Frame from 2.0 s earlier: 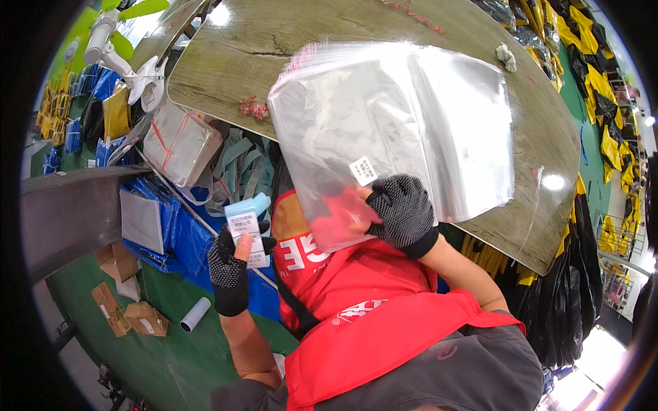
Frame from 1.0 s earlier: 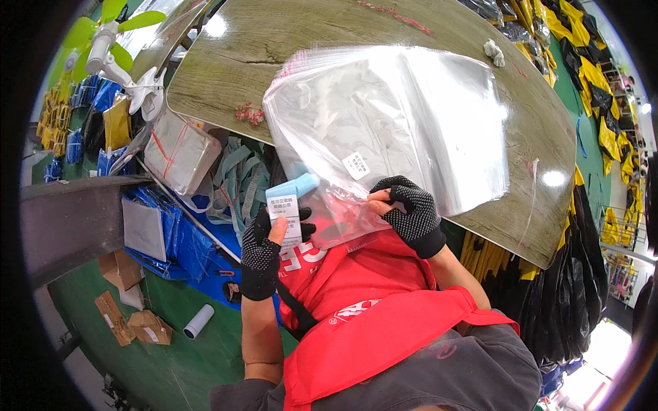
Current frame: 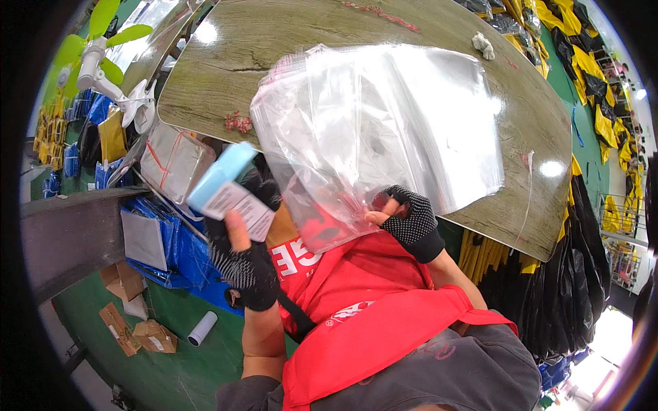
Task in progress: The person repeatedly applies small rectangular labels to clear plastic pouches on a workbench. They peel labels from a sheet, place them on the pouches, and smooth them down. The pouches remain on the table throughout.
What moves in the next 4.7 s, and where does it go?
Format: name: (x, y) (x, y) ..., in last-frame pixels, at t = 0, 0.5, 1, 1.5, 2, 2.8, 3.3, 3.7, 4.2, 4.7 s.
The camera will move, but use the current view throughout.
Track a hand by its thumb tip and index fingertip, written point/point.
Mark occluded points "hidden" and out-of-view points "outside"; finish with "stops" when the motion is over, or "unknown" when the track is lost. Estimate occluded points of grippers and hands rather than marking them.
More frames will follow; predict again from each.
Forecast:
strip of white labels on blue backing: (231, 195) (307, 185) (324, 212) (247, 225) (257, 216) (323, 232) (231, 226) (252, 217) (321, 214) (262, 225)
clear plastic pouch: (334, 149) (452, 125) (444, 127) (444, 127) (444, 127) hidden hidden hidden hidden hidden
clear plastic pouch: hidden (335, 151) (335, 151) (335, 151) (333, 150) (443, 127) (443, 127) (443, 127) hidden hidden
clear plastic pouch: hidden hidden hidden hidden hidden (332, 153) (332, 153) (339, 146) (445, 127) (445, 127)
small white label: (409, 152) (458, 140) (451, 138) hidden hidden hidden hidden hidden hidden hidden
small white label: hidden hidden (323, 196) (350, 171) (354, 174) (449, 141) hidden hidden hidden hidden
small white label: hidden hidden hidden hidden hidden (325, 225) (352, 177) (358, 171) (453, 141) hidden
small white label: hidden hidden hidden hidden hidden hidden hidden hidden (320, 212) (357, 170)
left hand: (229, 211)/(222, 181) (304, 190)/(314, 176) (329, 243)/(329, 219) (251, 234)/(258, 224) (258, 226)/(264, 210) (314, 247)/(319, 233) (228, 231)/(224, 212) (248, 223)/(249, 203) (322, 238)/(323, 219) (262, 230)/(263, 217)
right hand: (374, 210)/(380, 214) (501, 172)/(501, 169) (338, 222)/(335, 197) (361, 181)/(365, 179) (390, 197)/(387, 194) (341, 220)/(345, 210) (356, 213)/(359, 199) (389, 182)/(391, 185) (330, 226)/(331, 207) (361, 177)/(368, 183)

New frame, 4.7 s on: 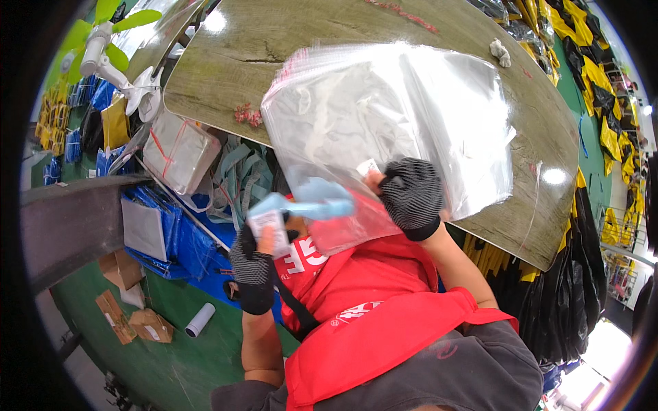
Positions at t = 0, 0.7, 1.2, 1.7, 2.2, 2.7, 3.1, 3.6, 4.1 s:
strip of white labels on blue backing: (268, 223) (261, 187) (337, 216) (331, 233) (165, 257) (291, 198) (271, 214) (299, 175) (279, 187)
clear plastic pouch: (345, 151) (358, 143) (461, 132) (461, 132) (461, 132) (461, 132) (461, 132) (461, 132) hidden
clear plastic pouch: hidden hidden (351, 149) (351, 149) (351, 149) (353, 145) (354, 147) (362, 139) (446, 133)
small white label: (368, 171) (394, 183) hidden hidden hidden hidden hidden hidden hidden
small white label: hidden hidden (336, 214) (360, 182) (376, 168) (374, 169) (373, 170) (422, 161) (447, 157)
left hand: (268, 228)/(269, 215) (256, 178)/(263, 172) (336, 232)/(342, 218) (306, 246)/(307, 237) (151, 268)/(143, 257) (292, 200)/(292, 187) (271, 209)/(272, 195) (302, 191)/(302, 178) (263, 178)/(280, 168)
right hand: (373, 178)/(379, 185) (411, 203)/(409, 194) (353, 227)/(360, 200) (374, 186)/(385, 181) (372, 214)/(371, 194) (380, 209)/(385, 193) (381, 223)/(386, 219) (440, 183)/(423, 187) (510, 62)/(513, 60)

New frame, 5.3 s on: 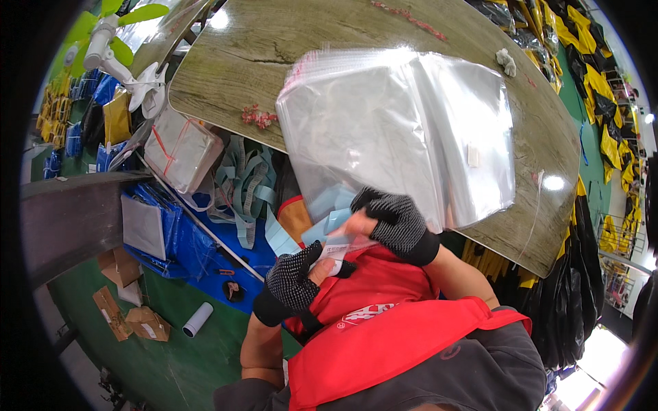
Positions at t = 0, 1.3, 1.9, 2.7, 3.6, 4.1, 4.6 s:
strip of white labels on blue backing: (329, 242) (330, 232) (240, 227) (286, 213) (337, 238) (325, 238) (174, 237)
clear plastic pouch: hidden (355, 157) (355, 157) (452, 138) (468, 143) stops
small white label: (338, 233) (473, 155) hidden hidden hidden hidden hidden
small white label: hidden (332, 222) (373, 173) hidden hidden hidden hidden
small white label: hidden hidden hidden (281, 210) (337, 224) (374, 177) (379, 168)
left hand: (326, 261)/(327, 244) (330, 254)/(334, 236) (237, 237)/(238, 223) (284, 224)/(289, 206) (329, 259)/(332, 240) (308, 255)/(310, 238) (166, 243)/(174, 230)
right hand: (355, 223)/(359, 218) (349, 235)/(348, 216) (367, 211)/(376, 196) (471, 191)/(464, 184) (356, 229)/(354, 222) (385, 177)/(391, 179) (381, 217)/(379, 201)

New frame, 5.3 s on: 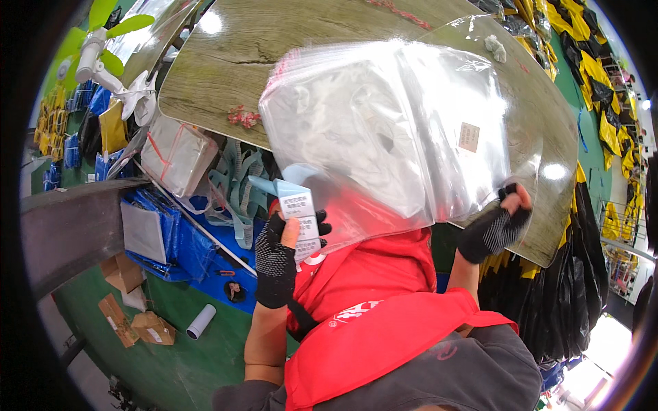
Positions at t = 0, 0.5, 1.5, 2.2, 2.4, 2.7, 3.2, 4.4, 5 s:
strip of white labels on blue backing: (298, 214) (330, 226) (240, 220) (253, 217) (258, 217) (262, 215) (294, 198) (325, 234) (240, 218)
clear plastic pouch: (468, 123) (454, 130) (454, 130) (454, 130) (454, 130) (454, 130) (454, 130) hidden hidden
clear plastic pouch: (342, 151) (342, 151) (342, 151) (342, 152) (343, 152) (343, 152) (348, 145) (454, 130) (454, 130)
small white label: (296, 204) (334, 216) (364, 177) (362, 176) (363, 174) (364, 174) hidden hidden hidden
small white label: hidden hidden hidden hidden hidden hidden (292, 193) (340, 212) (372, 167)
left hand: (295, 218)/(305, 204) (331, 246)/(337, 230) (235, 230)/(239, 216) (249, 224)/(253, 208) (253, 222)/(257, 204) (257, 223)/(262, 204) (289, 209)/(296, 192) (320, 249)/(322, 236) (237, 220)/(240, 208)
right hand: (518, 199)/(514, 188) (344, 229)/(343, 214) (370, 209)/(373, 201) (361, 232)/(368, 214) (367, 220)/(371, 208) (376, 209)/(375, 201) (401, 186)/(401, 186) (354, 201)/(356, 195) (372, 214)/(374, 206)

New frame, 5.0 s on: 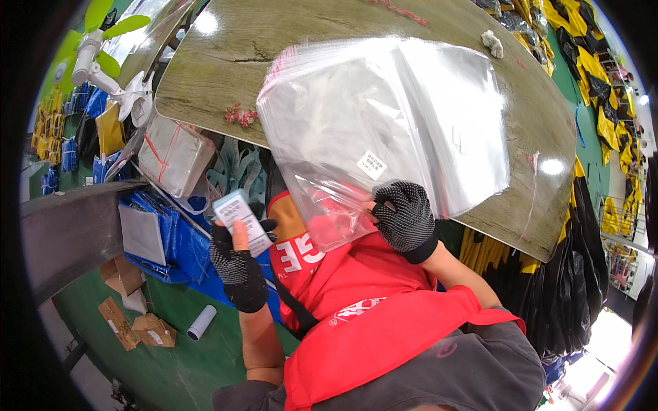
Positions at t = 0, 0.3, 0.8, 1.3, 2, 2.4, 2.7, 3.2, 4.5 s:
strip of white labels on blue backing: (240, 218) (291, 212) (294, 226) (306, 230) (278, 228) (241, 230) (212, 232) (262, 219) (326, 240)
clear plastic pouch: (343, 147) (472, 126) (453, 127) (453, 127) (453, 127) (453, 127) (453, 127) hidden hidden
clear plastic pouch: hidden (341, 149) (341, 149) (341, 149) (341, 149) (341, 149) (342, 150) (409, 130) (452, 128)
small white label: (371, 164) (470, 140) hidden hidden hidden hidden hidden hidden hidden
small white label: hidden (290, 206) (294, 229) (309, 223) (336, 187) (374, 165) (369, 165) hidden hidden
small white label: hidden hidden hidden hidden hidden hidden hidden (256, 206) (328, 240)
left hand: (236, 220)/(239, 208) (289, 220)/(295, 205) (301, 236)/(308, 223) (306, 247)/(315, 238) (252, 243)/(254, 234) unknown
right hand: (372, 212)/(374, 204) (518, 213)/(523, 216) (318, 238)/(314, 216) (322, 238)/(313, 219) (359, 184)/(359, 180) (363, 218)/(364, 196) (369, 211)/(369, 200) (450, 172)/(440, 167) (333, 250)/(331, 228)

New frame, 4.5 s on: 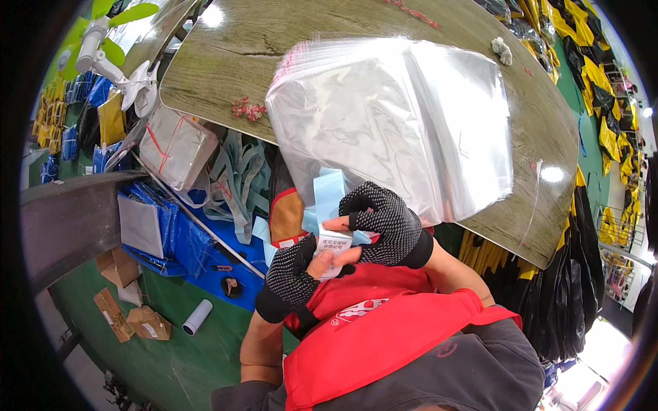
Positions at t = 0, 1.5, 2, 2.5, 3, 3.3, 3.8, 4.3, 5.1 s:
strip of white labels on blue backing: (331, 238) (273, 219) (295, 218) (336, 230) (337, 238) (231, 236) (272, 228) (320, 234) (301, 230)
clear plastic pouch: (350, 147) (349, 155) (380, 143) (461, 135) (461, 135) (461, 135) (461, 135) hidden hidden
clear plastic pouch: hidden hidden hidden (352, 160) (352, 160) (352, 160) (351, 157) (475, 143) (465, 137)
small white label: (333, 239) (375, 164) (374, 165) hidden hidden hidden hidden hidden hidden
small white label: hidden hidden (293, 213) (338, 226) (354, 207) (366, 173) (367, 173) hidden hidden
small white label: hidden hidden hidden hidden hidden hidden hidden (320, 228) (374, 180)
left hand: (327, 251)/(331, 242) (265, 217)/(272, 202) (284, 219)/(294, 205) (337, 240)/(343, 228) (324, 255)/(327, 237) (232, 241)/(234, 225) (271, 235)/(276, 216) (318, 240)/(328, 224) (294, 252)/(294, 235)
right hand: (338, 250)/(337, 227) (371, 218)/(371, 203) (429, 185)/(419, 183) (349, 233)/(350, 213) (367, 198)/(369, 192) (366, 216)/(371, 192) (409, 197)/(405, 197) (497, 219)/(516, 208) (378, 183)/(389, 186)

